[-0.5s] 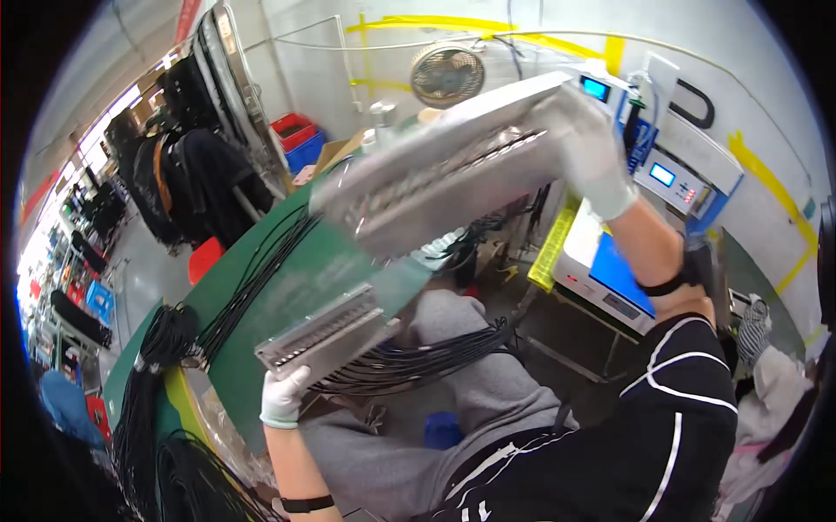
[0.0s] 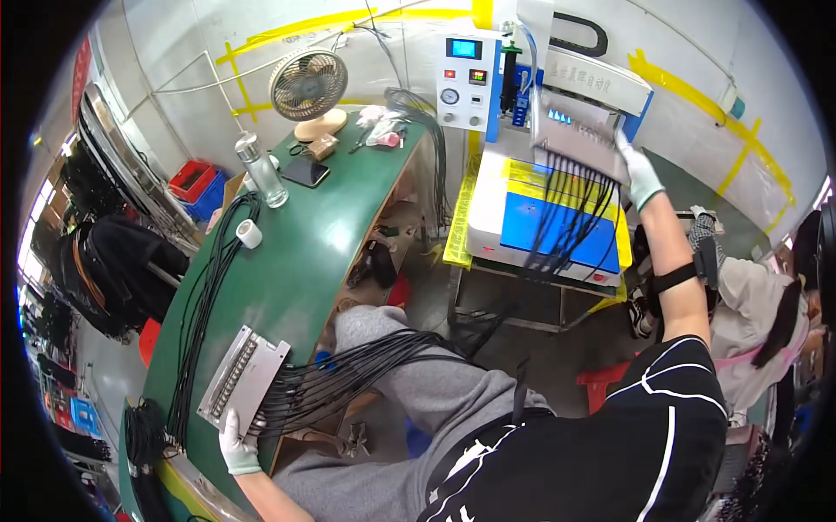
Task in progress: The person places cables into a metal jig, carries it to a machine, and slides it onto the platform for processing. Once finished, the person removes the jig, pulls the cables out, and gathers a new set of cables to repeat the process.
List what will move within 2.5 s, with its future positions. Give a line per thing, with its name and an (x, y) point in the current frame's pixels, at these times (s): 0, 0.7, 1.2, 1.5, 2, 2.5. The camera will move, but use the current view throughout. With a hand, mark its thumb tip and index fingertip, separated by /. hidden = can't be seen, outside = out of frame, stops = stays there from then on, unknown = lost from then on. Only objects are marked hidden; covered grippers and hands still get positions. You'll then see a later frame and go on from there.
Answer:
metal jig with black cables: (579, 137) (559, 198) (575, 194) (555, 195) (562, 189) (562, 189)
metal jig with black cables: (243, 381) (238, 392) (247, 387) (233, 397) (234, 392) (240, 391)
left hand: (229, 410)/(230, 395) (222, 422)/(226, 409) (226, 420)/(229, 407) (215, 427)/(218, 415) (216, 422)/(219, 410) (220, 420)/(223, 409)
right hand: (617, 129)/(601, 136) (586, 192)/(592, 197) (597, 189)/(604, 189) (581, 199)/(599, 206) (617, 274)/(616, 246) (611, 238)/(613, 226)

